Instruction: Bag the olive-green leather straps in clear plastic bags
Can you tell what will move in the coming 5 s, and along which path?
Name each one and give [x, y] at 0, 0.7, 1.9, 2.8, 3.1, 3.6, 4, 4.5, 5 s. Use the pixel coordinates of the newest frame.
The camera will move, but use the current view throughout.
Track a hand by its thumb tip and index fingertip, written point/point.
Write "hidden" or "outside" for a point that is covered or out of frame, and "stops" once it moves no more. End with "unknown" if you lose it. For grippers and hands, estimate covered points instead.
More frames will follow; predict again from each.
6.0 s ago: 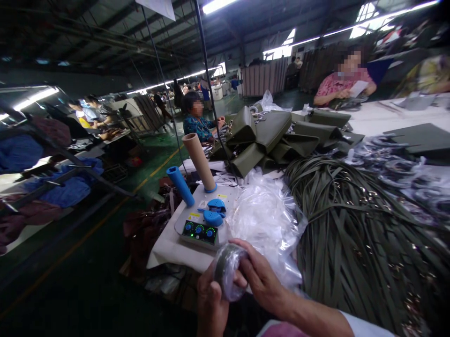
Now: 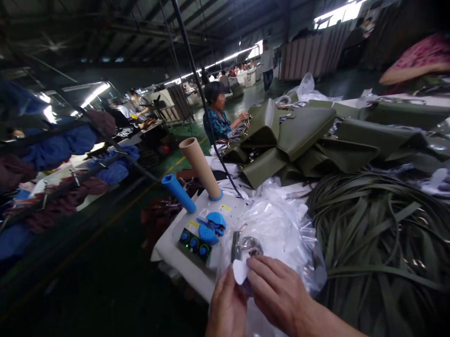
olive strap coiled in clear plastic sleeve: [245, 253] [201, 276] outside outside outside outside outside outside outside
white paper tie band: [240, 271] [223, 289] outside outside outside outside outside outside outside
left hand: [237, 267]/[240, 259] [188, 283]/[207, 275] outside outside outside outside outside outside outside
right hand: [256, 287]/[245, 278] [228, 304]/[237, 314] outside outside outside outside outside outside outside

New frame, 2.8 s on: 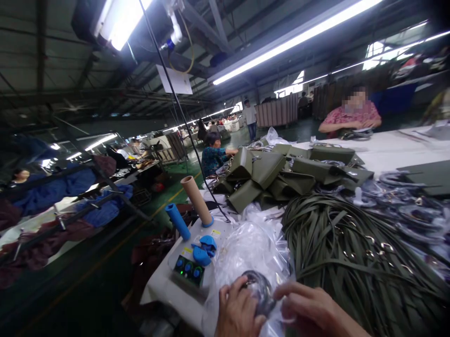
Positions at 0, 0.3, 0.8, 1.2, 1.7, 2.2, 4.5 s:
olive strap coiled in clear plastic sleeve: [257, 292] [258, 304] [257, 302] [263, 290] [266, 291] [262, 293] [324, 317]
white paper tie band: [281, 300] [265, 303] [270, 308] [271, 288] [264, 298] [263, 298] [295, 291]
left hand: [265, 316]/[258, 309] [275, 331]/[262, 321] [266, 328]/[268, 325] [263, 313]/[264, 292] [258, 284]/[259, 288] [257, 295]/[262, 299] [312, 333]/[315, 333]
right hand: [287, 318]/[289, 329] [261, 311]/[257, 308] [265, 289]/[266, 303] [272, 282]/[273, 299] [265, 293]/[276, 313] [263, 290]/[269, 301] [296, 291]/[297, 297]

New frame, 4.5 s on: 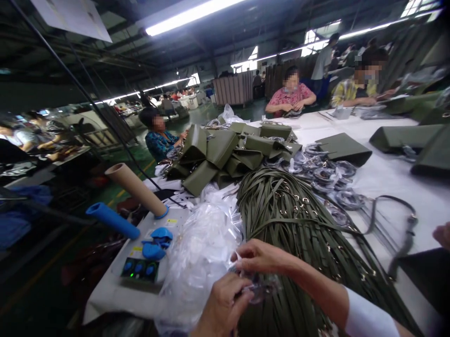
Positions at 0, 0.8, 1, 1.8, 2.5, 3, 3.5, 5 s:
olive strap coiled in clear plastic sleeve: [255, 286] [268, 290] [273, 264] [287, 185] [308, 168] hidden hidden hidden
white paper tie band: [238, 263] [262, 277] [269, 253] [289, 181] hidden hidden hidden hidden
olive leather strap with metal clasps: hidden hidden hidden hidden [239, 254] [233, 272] [226, 292] [264, 275]
left hand: [250, 294]/[253, 291] [271, 301]/[273, 303] unknown
right hand: [237, 266]/[239, 268] [252, 247]/[255, 253] [269, 212]/[268, 216] [305, 184]/[304, 182] [262, 241]/[251, 235] unknown

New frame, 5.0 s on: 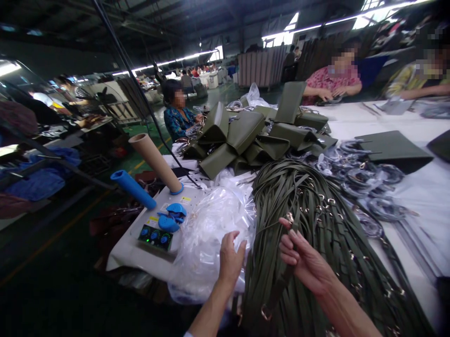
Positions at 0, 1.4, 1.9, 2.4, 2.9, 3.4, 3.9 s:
olive leather strap with metal clasps: [287, 271] [316, 232] [309, 227] [285, 260] [277, 270] [271, 267] [268, 267]
clear plastic sleeve bag: hidden [289, 235] [276, 236] [243, 263] [251, 273] [242, 277] [243, 285]
right hand: [290, 233]/[282, 224] [302, 220]/[294, 223] [298, 212]/[293, 214] [272, 230]/[269, 233] [260, 246]/[254, 247] [248, 267]/[250, 274] [245, 275]/[254, 277]

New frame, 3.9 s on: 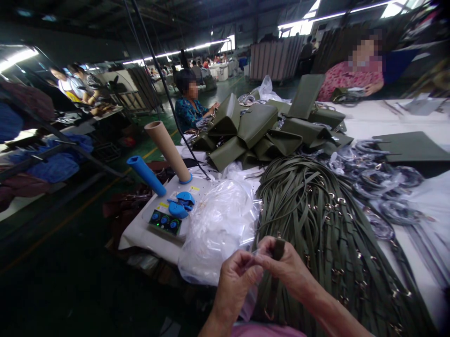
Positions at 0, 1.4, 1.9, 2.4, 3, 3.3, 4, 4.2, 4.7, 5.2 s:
olive leather strap with metal clasps: [278, 253] hidden hidden [261, 271] [248, 275] [236, 285] [236, 286] [238, 281] [239, 281] [230, 295]

